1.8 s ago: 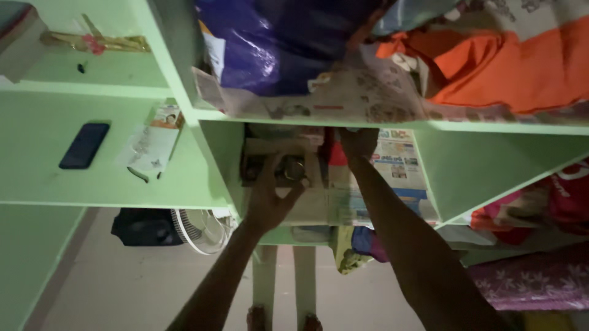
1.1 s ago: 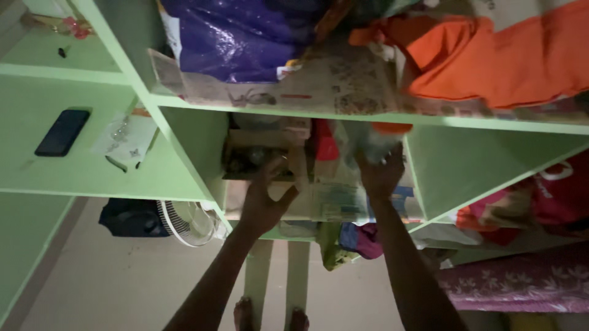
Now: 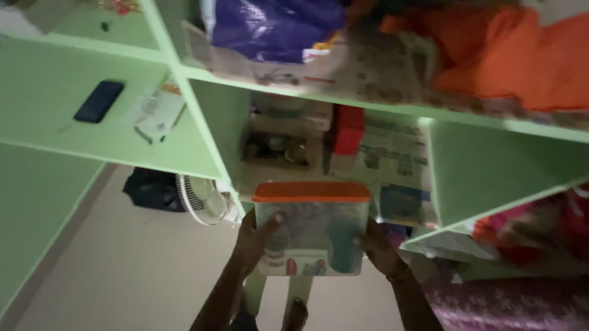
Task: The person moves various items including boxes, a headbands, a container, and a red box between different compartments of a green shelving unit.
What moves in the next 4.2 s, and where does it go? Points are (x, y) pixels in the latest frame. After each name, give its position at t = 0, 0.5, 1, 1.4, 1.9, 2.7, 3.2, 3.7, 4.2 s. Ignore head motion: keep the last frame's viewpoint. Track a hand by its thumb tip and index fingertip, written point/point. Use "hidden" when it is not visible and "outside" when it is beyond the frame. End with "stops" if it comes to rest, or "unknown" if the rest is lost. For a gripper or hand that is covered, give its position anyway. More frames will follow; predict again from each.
clear container with orange lid: (310, 228) (188, 239) (116, 209) (93, 166) (89, 61) (121, 34) (123, 36) (123, 43) (123, 43)
left hand: (278, 218)/(278, 209) (130, 236)/(143, 229) (31, 200)/(54, 199) (4, 143)/(4, 124) (29, 56)/(9, 15) (81, 31)/outside (85, 34)/(74, 5) (79, 51)/(61, 20) (124, 129)/(127, 104)
right hand: (356, 241)/(350, 212) (233, 222)/(243, 177) (134, 193)/(161, 163) (101, 137)/(133, 110) (94, 56)/(114, 17) (107, 30)/(128, 3) (106, 30)/(142, 5) (80, 50)/(112, 30) (149, 163)/(163, 144)

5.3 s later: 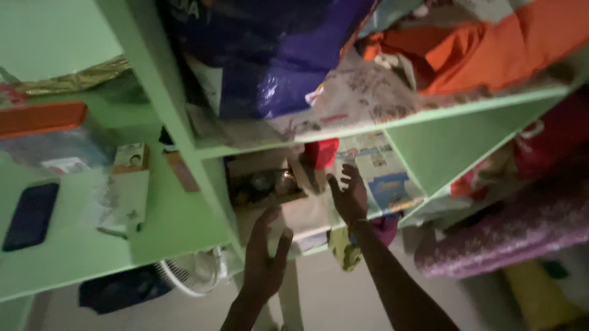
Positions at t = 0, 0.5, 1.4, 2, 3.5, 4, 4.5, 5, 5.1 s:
red box with heart logo: (321, 153) (324, 148) (352, 167) (363, 232) (98, 300) (56, 260) outside outside outside
left hand: (288, 233)/(275, 209) (310, 217)/(292, 199) (322, 215)/(308, 205) (321, 226)/(330, 228) (1, 306)/(41, 294) outside outside outside outside
right hand: (330, 179)/(344, 168) (311, 149)/(336, 134) (380, 165)/(387, 158) (416, 216)/(399, 208) (125, 266)/(126, 267) (106, 234)/(117, 232) (2, 260)/(34, 244) outside outside

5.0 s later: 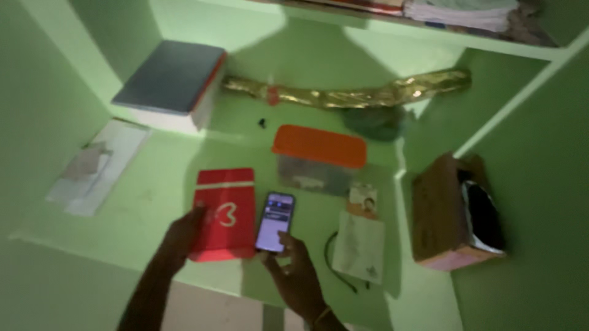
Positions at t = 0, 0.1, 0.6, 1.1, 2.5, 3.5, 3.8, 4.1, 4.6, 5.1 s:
red box with heart logo: (224, 214) (218, 207) (224, 202) (250, 212) stops
clear rectangular plastic box: hidden hidden hidden hidden hidden outside outside outside (573, 267) outside
left hand: (200, 207)/(211, 218) (196, 200)/(204, 210) (202, 191)/(203, 202) (267, 212)/(252, 188) outside outside outside outside outside outside
right hand: (264, 258)/(280, 235) (265, 257)/(282, 234) (296, 274)/(314, 250) outside/(421, 316) outside outside outside outside outside/(582, 229) outside

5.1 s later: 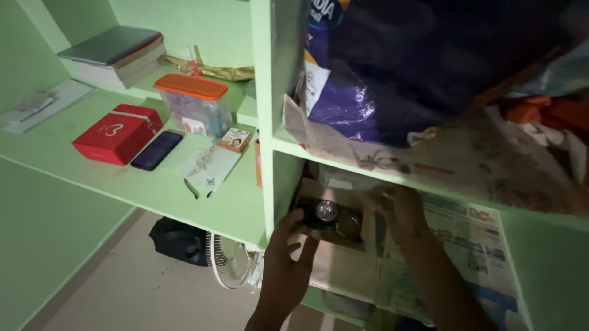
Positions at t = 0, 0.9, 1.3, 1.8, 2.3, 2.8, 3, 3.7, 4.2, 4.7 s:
clear rectangular plastic box: (348, 187) (389, 228) (390, 242) (391, 272) (386, 271) (384, 293) (383, 300) (384, 278) (379, 244) (386, 254)
round clear container with yellow label: (348, 173) (385, 195) (388, 201) (414, 229) (402, 227) (407, 254) (405, 261) (405, 238) (406, 213) (426, 220)
left hand: (315, 235)/(300, 212) (346, 215)/(355, 213) (357, 233)/(358, 228) (357, 262)/(361, 257) (356, 260)/(360, 255) (354, 279)/(356, 271) (354, 286)/(351, 277) (353, 263)/(350, 255) (349, 234)/(353, 232) (354, 244)/(367, 248)
right hand: (386, 182)/(382, 179) (434, 245)/(420, 230) (436, 258)/(429, 252) (411, 275)/(452, 205) (381, 265)/(412, 205) (385, 294)/(414, 232) (384, 297)/(413, 237) (383, 276)/(411, 219) (383, 246)/(409, 193) (397, 248)/(430, 199)

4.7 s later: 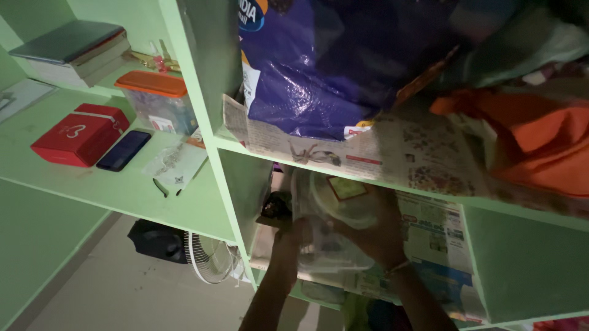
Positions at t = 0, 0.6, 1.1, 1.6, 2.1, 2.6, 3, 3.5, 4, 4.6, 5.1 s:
clear rectangular plastic box: (329, 230) (300, 258) (204, 277) (102, 267) (12, 235) outside (14, 152) (40, 141) (51, 136) (46, 146) (46, 146)
round clear container with yellow label: (346, 195) (344, 229) (253, 257) (136, 241) (60, 194) (41, 129) (66, 114) (74, 114) stops
left hand: (301, 222)/(315, 226) (271, 256)/(278, 254) (171, 278)/(186, 272) (43, 281)/(70, 272) outside outside outside (5, 129)/(20, 135) (16, 128)/(23, 130) outside (49, 209)/(51, 181)
right hand: (330, 222)/(357, 176) (333, 261)/(361, 217) (234, 290)/(260, 235) (81, 298)/(114, 230) outside/(28, 171) outside/(12, 107) (26, 128)/(45, 96) (29, 125)/(53, 94) (29, 127)/(53, 94) (37, 144)/(60, 112) (88, 228)/(125, 202)

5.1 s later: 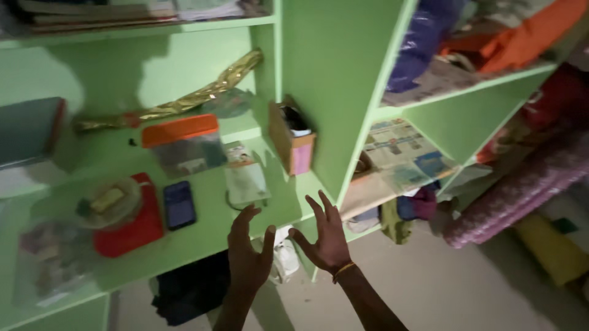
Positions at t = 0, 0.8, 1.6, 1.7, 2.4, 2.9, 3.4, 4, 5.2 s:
round container with red lid: (378, 123) (378, 123) hidden hidden hidden hidden hidden (418, 162) (445, 193)
left hand: (271, 228)/(255, 209) (377, 200)/(362, 184) (368, 203)/(349, 189) (362, 206)/(343, 193) (356, 213)/(334, 200) (355, 212)/(333, 199) (361, 209)/(341, 197) (363, 179)/(382, 172) (390, 200)/(408, 184)
right hand: (291, 233)/(310, 196) (406, 170)/(393, 170) (339, 119)/(332, 128) (335, 118)/(328, 127) (326, 119)/(320, 124) (329, 119)/(323, 123) (352, 131)/(345, 130) (437, 168)/(418, 164) (451, 227)/(428, 158)

